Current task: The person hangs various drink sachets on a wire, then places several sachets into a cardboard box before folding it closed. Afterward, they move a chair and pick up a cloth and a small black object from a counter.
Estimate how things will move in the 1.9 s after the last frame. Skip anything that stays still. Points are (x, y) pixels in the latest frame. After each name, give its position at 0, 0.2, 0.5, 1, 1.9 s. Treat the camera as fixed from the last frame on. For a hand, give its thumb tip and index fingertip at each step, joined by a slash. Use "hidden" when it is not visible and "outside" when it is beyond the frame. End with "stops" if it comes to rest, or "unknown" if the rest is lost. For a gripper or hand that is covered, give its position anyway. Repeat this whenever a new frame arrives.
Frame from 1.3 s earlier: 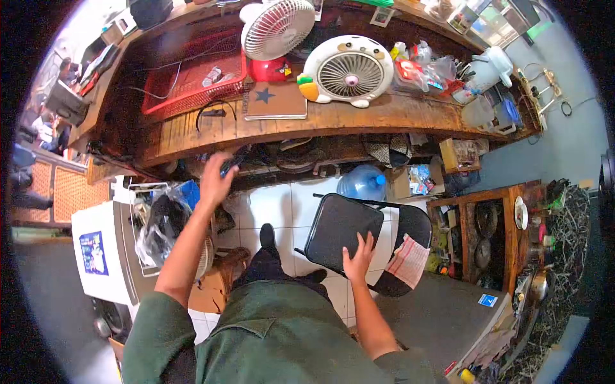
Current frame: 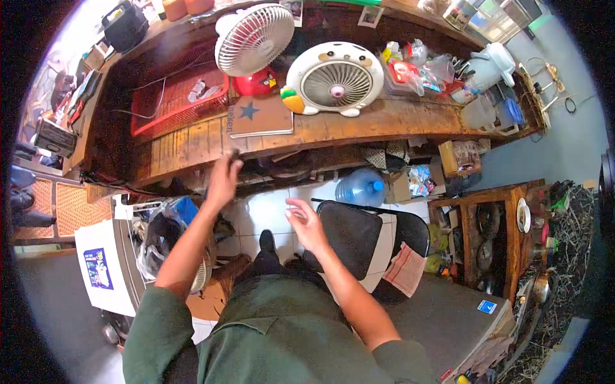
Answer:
small black object with cord: (234, 156) (304, 206) (310, 205) (290, 185) (376, 243)
red and white striped cloth: (203, 91) (203, 91) (203, 91) (207, 90) (348, 191)
left hand: (238, 163)/(233, 154) (296, 215)/(296, 205) (302, 216)/(304, 203) (207, 90)/(205, 88) (344, 185)/(348, 174)
right hand: (286, 215)/(288, 201) (294, 212)/(294, 198) (307, 201)/(299, 198) (307, 175)/(300, 174) (380, 228)/(376, 227)

